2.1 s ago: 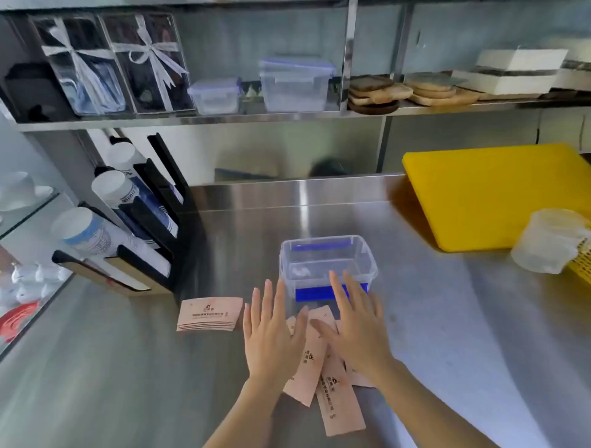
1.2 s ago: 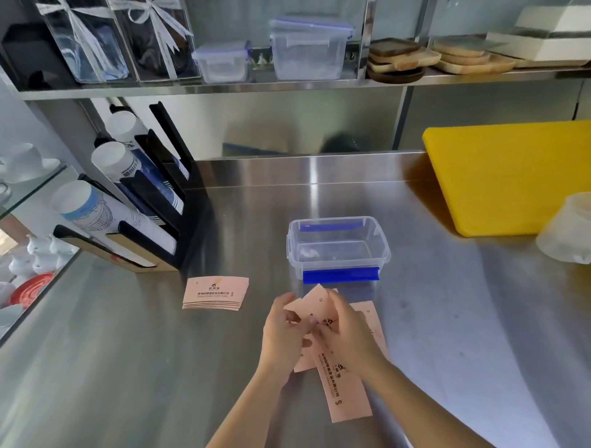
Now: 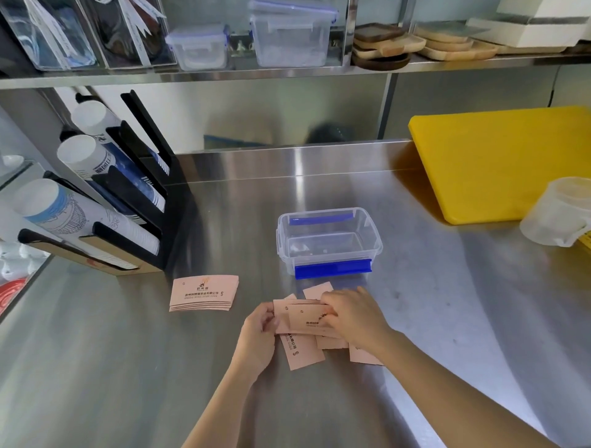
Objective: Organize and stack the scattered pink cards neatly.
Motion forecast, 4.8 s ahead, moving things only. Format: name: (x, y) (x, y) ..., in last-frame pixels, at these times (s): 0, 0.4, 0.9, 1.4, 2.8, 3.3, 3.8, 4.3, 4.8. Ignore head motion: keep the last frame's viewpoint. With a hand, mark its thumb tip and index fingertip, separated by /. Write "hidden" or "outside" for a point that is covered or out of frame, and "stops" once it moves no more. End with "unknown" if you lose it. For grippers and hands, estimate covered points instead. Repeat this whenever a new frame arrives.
pink card bunch: (294, 317) (296, 309) (300, 299) (291, 300) (272, 297) (273, 308) (270, 300) (256, 299) (283, 317)
pink card: (364, 347) (364, 347) (361, 324) (335, 303) hidden hidden hidden hidden hidden
pink card: (327, 323) (327, 323) (327, 323) (327, 323) (336, 294) (267, 311) hidden hidden hidden
left hand: (273, 321)/(287, 311) (278, 321)/(279, 318) (277, 311)/(278, 310) (267, 309)/(268, 313) (249, 310)/(250, 312) (254, 323)/(262, 323) (247, 318)/(248, 314) (237, 318)/(237, 315) (258, 332)/(268, 321)
right hand: (319, 309)/(321, 306) (303, 304)/(317, 284) (345, 329)/(366, 310) (334, 303)/(346, 304) (363, 286)/(359, 286) (297, 300)/(297, 301) (298, 290)/(315, 287) (295, 344)/(312, 313) (299, 309)/(296, 300)

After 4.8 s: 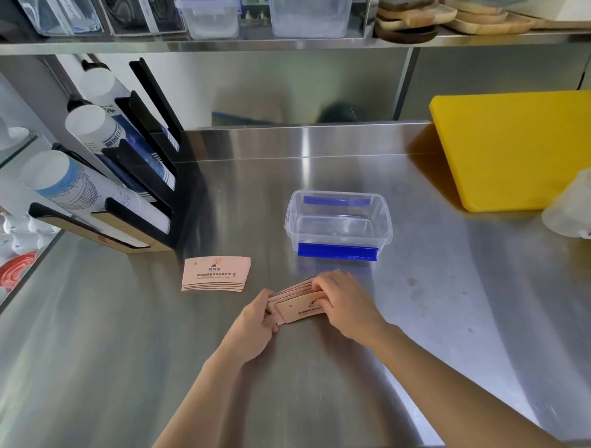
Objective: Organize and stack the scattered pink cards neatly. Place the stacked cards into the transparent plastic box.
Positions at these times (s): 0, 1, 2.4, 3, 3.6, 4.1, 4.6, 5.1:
pink card bunch: (298, 301) (306, 301) (216, 264) (216, 267) hidden hidden hidden hidden
stack of pink cards: (215, 273) (215, 273) (215, 273) (215, 273) (214, 273) (224, 275) (226, 275) (235, 250)
left hand: (271, 315)/(281, 304) (280, 308)/(279, 304) (184, 266)/(188, 265) (185, 262)/(184, 276) (204, 274)/(203, 273) (211, 297)/(199, 270) (209, 300)/(202, 273) (210, 272)/(191, 274)
right hand: (314, 293)/(311, 284) (332, 301)/(334, 282) (243, 264)/(252, 258) (237, 261)/(253, 266) (235, 275)/(248, 259) (253, 282)/(253, 257) (254, 279)/(255, 260) (265, 256)/(276, 240)

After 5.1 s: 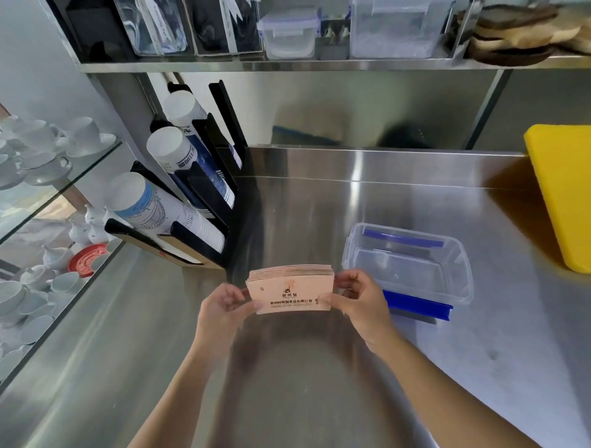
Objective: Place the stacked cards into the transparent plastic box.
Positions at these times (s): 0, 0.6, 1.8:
stack of pink cards: (291, 289) (404, 242) (401, 267)
left hand: (261, 305)/(242, 305) (373, 239)/(359, 244) (373, 262)/(371, 255)
right hand: (320, 297)/(335, 281) (434, 256)/(453, 260) (428, 264)/(427, 263)

